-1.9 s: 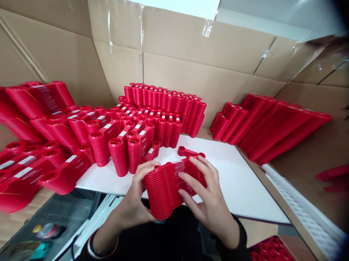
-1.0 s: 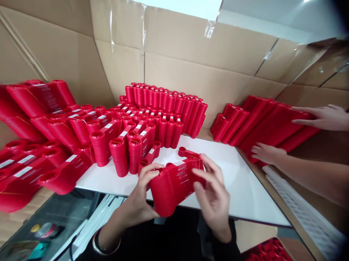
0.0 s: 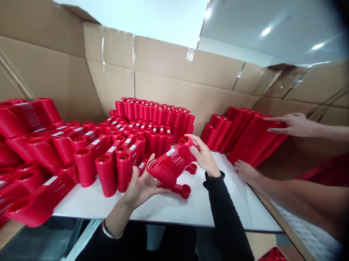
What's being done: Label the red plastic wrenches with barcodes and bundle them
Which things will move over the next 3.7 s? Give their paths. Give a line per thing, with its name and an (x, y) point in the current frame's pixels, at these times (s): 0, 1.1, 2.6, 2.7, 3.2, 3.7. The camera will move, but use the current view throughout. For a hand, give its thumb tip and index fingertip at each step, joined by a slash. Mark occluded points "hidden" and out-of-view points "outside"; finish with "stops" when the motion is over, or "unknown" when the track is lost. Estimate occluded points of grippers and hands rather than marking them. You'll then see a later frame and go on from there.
banded bundle of red plastic wrenches: (173, 162) (170, 153) (165, 155) (165, 155) (167, 154) (195, 167)
left hand: (138, 167)/(158, 157) (171, 162)/(175, 154) (164, 168)/(172, 162) (161, 168)/(170, 167) (162, 163)/(175, 167) (200, 193)/(207, 182)
right hand: (189, 146)/(184, 135) (173, 166)/(175, 150) (175, 171)/(173, 153) (174, 171)/(171, 155) (201, 174)/(196, 170) (209, 176)/(205, 160)

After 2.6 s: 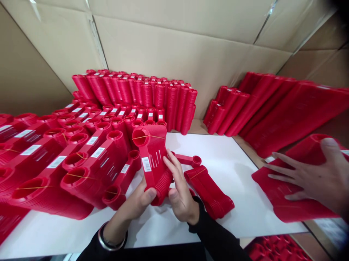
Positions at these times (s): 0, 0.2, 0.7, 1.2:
banded bundle of red plastic wrenches: (153, 161) (153, 159) (155, 161) (219, 252)
left hand: (152, 186)/(166, 166) (147, 182)/(164, 172) (145, 183)/(171, 179) unknown
right hand: (169, 196)/(165, 158) (168, 194)/(163, 161) (209, 179)/(203, 173) unknown

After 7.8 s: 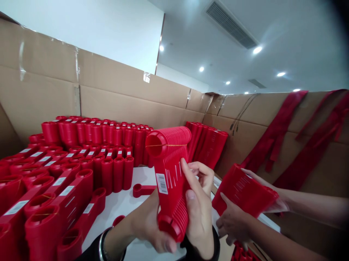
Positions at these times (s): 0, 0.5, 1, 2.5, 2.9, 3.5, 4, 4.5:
banded bundle of red plastic wrenches: hidden (170, 182) (173, 179) (179, 185) (180, 184) (181, 187) (105, 238) outside

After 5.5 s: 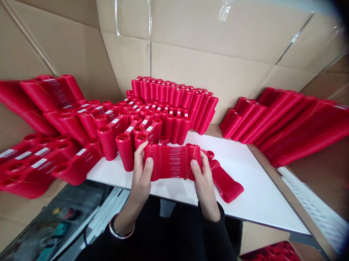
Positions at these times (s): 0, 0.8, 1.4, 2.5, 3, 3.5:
banded bundle of red plastic wrenches: (172, 162) (176, 162) (177, 170) (181, 178) (189, 185) (188, 169)
left hand: (149, 155)/(147, 142) (141, 157)/(153, 145) (153, 172)/(162, 160) (160, 203)/(156, 163) (167, 215)/(161, 167) (176, 195)/(160, 160)
right hand: (193, 160)/(194, 147) (196, 166)/(201, 150) (199, 177)/(200, 154) (215, 211)/(206, 146) unknown

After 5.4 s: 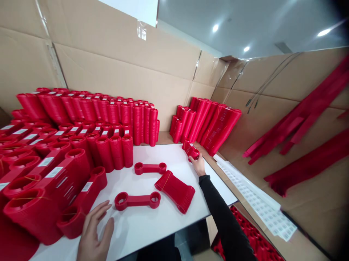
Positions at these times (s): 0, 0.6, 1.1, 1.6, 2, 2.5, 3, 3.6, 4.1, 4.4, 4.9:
banded bundle of red plastic wrenches: (175, 191) (175, 191) (175, 191) (176, 191) (178, 188) (180, 179) (157, 216) (152, 218) (150, 192) (149, 176) (139, 157)
left hand: (111, 217)/(109, 207) (115, 214)/(111, 202) (116, 214)/(112, 202) (116, 215)/(112, 203) (116, 214)/(112, 203) (125, 204)/(121, 189) (137, 195)/(135, 172) (134, 214)/(127, 202) (113, 192)/(119, 169) (128, 183)/(151, 171) (142, 178)/(140, 159)
right hand: (189, 156)/(195, 152) (198, 157)/(205, 152) (203, 171)/(207, 165) (181, 212)/(185, 182) (184, 200)/(188, 180) (194, 183)/(188, 175) (174, 235)/(178, 201) (175, 225)/(185, 185) (174, 178)/(174, 163) (168, 159)/(165, 141) (157, 136)/(153, 124)

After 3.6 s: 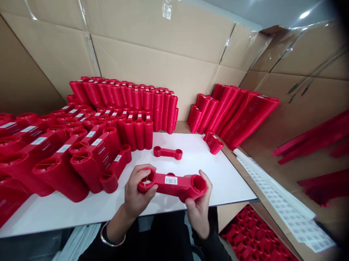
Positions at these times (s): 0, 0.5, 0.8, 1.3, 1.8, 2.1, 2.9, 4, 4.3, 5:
banded bundle of red plastic wrenches: (172, 185) (171, 166) (173, 152) (162, 139) (162, 139) (163, 138) (153, 137) (155, 140) (155, 139) (159, 142)
left hand: (155, 183)/(150, 172) (139, 163)/(142, 147) (152, 157)/(170, 152) (162, 157)/(160, 141) (164, 157)/(159, 143) (160, 154)/(161, 145) (135, 150)/(156, 148) (136, 155)/(159, 154) (138, 154)/(157, 154) (144, 152)/(161, 156)
right hand: (189, 200)/(201, 170) (191, 161)/(193, 148) (187, 141)/(186, 125) (178, 120)/(174, 109) (167, 118)/(169, 108) (167, 117)/(169, 113) (159, 122)/(161, 110) (201, 122)/(199, 129) (157, 135)/(151, 134) (167, 134)/(164, 129)

